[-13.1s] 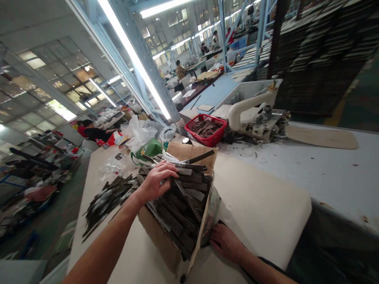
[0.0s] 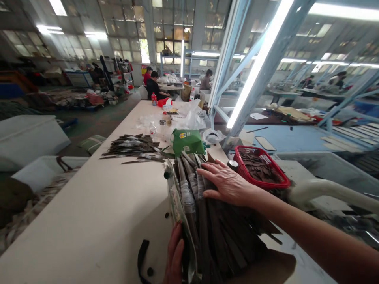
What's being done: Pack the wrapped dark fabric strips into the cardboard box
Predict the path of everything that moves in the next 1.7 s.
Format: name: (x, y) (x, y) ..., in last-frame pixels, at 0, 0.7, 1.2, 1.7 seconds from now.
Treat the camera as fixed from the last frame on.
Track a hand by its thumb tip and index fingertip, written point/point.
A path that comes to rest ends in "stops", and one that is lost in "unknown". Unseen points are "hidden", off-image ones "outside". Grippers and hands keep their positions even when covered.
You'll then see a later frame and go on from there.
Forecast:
cardboard box of dark fabric strips: (218, 229) (188, 219) (155, 240) (146, 211)
right hand: (201, 195)/(197, 171) (193, 212)/(190, 180) (189, 210)/(180, 183) (185, 228)/(171, 194)

